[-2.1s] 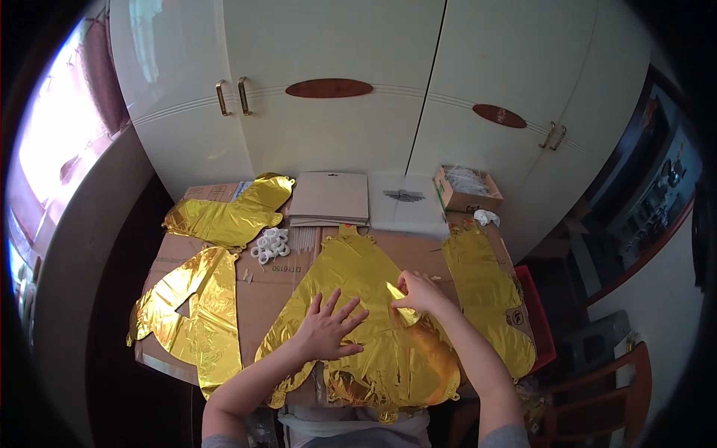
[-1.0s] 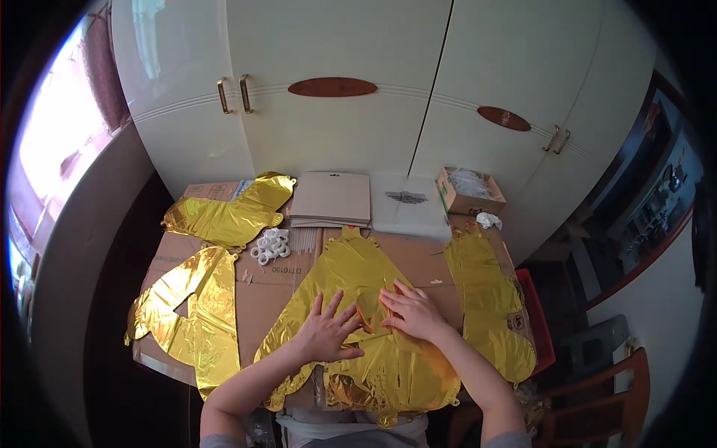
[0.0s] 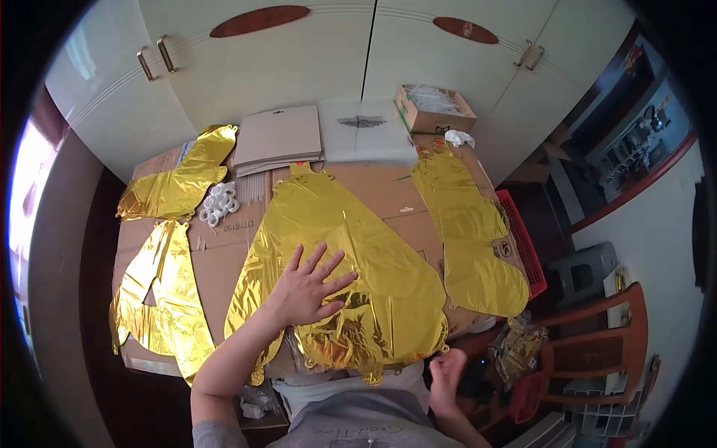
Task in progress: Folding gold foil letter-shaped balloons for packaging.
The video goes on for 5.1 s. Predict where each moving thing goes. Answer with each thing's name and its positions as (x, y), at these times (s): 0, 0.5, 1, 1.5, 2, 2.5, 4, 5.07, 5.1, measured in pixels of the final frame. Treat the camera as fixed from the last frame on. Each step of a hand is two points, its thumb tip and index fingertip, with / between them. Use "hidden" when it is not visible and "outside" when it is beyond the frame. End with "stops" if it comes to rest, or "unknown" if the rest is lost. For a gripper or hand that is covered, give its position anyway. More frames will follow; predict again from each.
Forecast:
left hand: (341, 303)/(354, 273) (338, 297)/(356, 270) (342, 296)/(353, 267) (346, 321)/(354, 266) (345, 322)/(354, 268) unknown
right hand: (431, 361)/(444, 353) (420, 358)/(421, 355) (341, 371)/(340, 366) (345, 376)/(341, 368) (372, 346)/(368, 312) (383, 360)/(386, 308) (373, 352)/(368, 329) (385, 360)/(371, 342) (386, 360)/(372, 345)

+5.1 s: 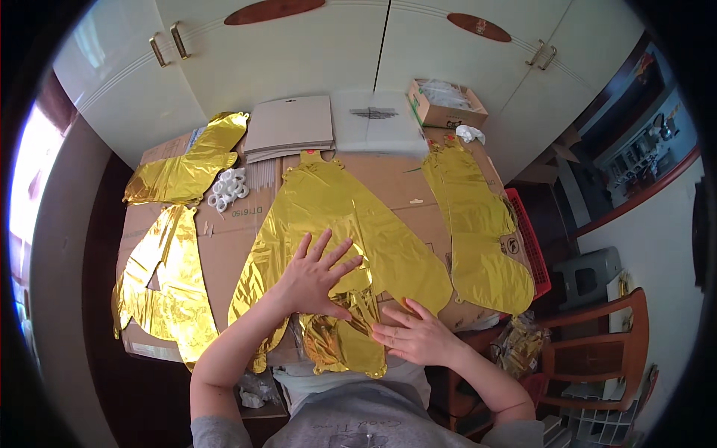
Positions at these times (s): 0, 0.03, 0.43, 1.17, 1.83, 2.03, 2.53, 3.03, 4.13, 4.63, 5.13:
right hand: (389, 352)/(375, 333) (390, 351)/(376, 336) (391, 354)/(382, 349) (385, 297)/(378, 276) (375, 289)/(374, 250) (383, 281)/(385, 248) (421, 281)/(432, 239) (339, 326)/(330, 300) (369, 317)/(376, 285) (367, 324)/(372, 297) (366, 323)/(371, 296)

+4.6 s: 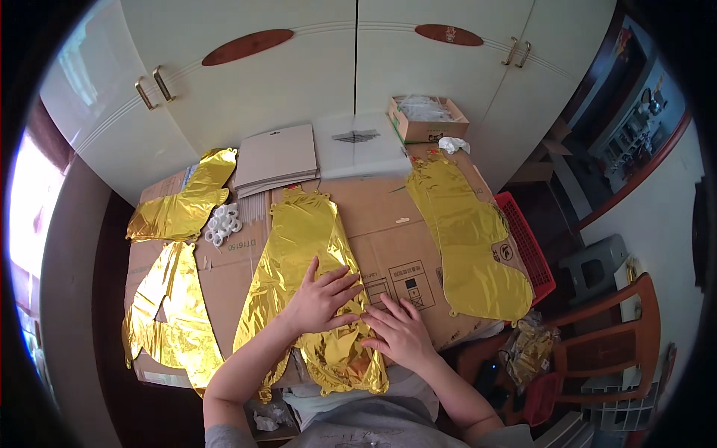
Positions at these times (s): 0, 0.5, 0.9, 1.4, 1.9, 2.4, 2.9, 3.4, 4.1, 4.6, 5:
stack of gold foil letter balloons: (317, 291) (320, 291) (320, 290) (322, 290) (320, 289) (320, 290) (321, 288) (321, 289) (321, 289) (326, 288) (332, 288)
left hand: (356, 318)/(360, 286) (339, 241)/(326, 224) (336, 231)/(328, 228) (333, 235)/(327, 229) (350, 281)/(354, 246) (350, 271)/(337, 219) (350, 282)/(338, 218) unknown
right hand: (364, 344)/(368, 317) (364, 342)/(366, 316) (364, 341)/(365, 316) (365, 345)/(367, 323) (364, 344)/(367, 323) (364, 346)/(368, 325) (369, 257)/(348, 253) (390, 296)/(369, 302) (398, 320)/(376, 325) (387, 306)/(374, 296) (347, 300)/(349, 257)

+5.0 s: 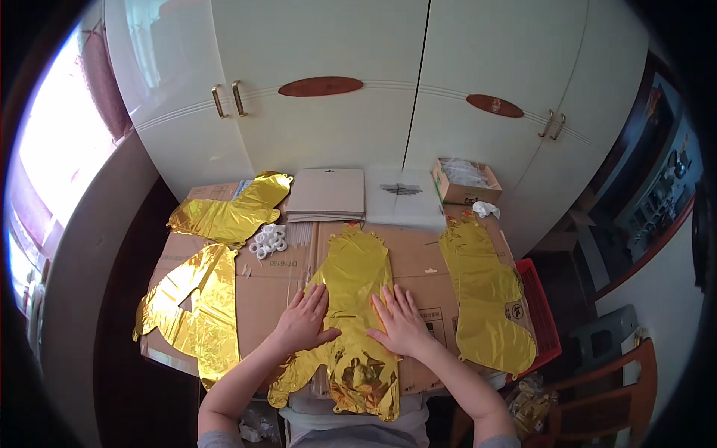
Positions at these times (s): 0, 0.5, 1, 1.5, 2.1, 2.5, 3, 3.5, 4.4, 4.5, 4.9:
stack of gold foil letter balloons: (356, 318) (372, 315) (368, 317) (370, 318) (376, 318) (379, 317) stops
left hand: (337, 331)/(322, 289) (360, 326)/(349, 284) (301, 362)/(274, 340) (297, 362)/(284, 360) (369, 368)/(359, 362) (363, 339)/(357, 318) (353, 314)/(350, 283) (351, 305)/(353, 279) stops
right hand: (368, 331)/(377, 294) (379, 328)/(394, 285) (355, 334)/(346, 306) (354, 313)/(352, 288) (355, 308)/(360, 294) (382, 327)/(376, 309) (385, 331)/(379, 330) (386, 331)/(381, 327) (349, 371)/(342, 341) (348, 363)/(343, 343) (350, 365)/(353, 365)

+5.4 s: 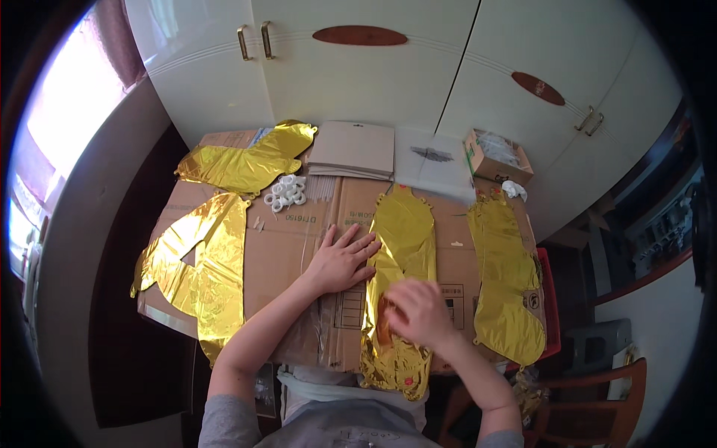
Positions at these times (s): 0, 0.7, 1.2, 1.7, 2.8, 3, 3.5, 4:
right hand: (388, 314)/(387, 296) (384, 331)/(368, 317) (381, 340)/(365, 323) (380, 344)/(363, 329) (391, 307)/(389, 281) (388, 312)/(386, 282) stops

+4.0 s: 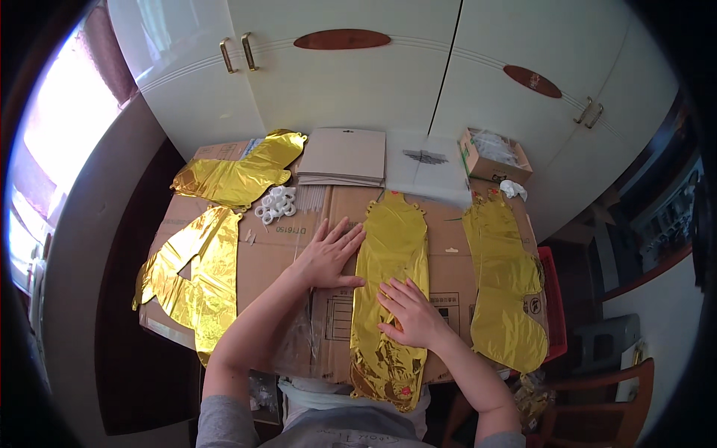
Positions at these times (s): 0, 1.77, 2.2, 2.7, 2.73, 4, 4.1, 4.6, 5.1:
right hand: (381, 325)/(381, 295) (369, 328)/(353, 310) (371, 347)/(351, 335) (372, 358)/(352, 353) (372, 358)/(351, 353) (381, 337)/(372, 316) (392, 312)/(395, 288) (394, 302)/(400, 282) (398, 299)/(395, 293)

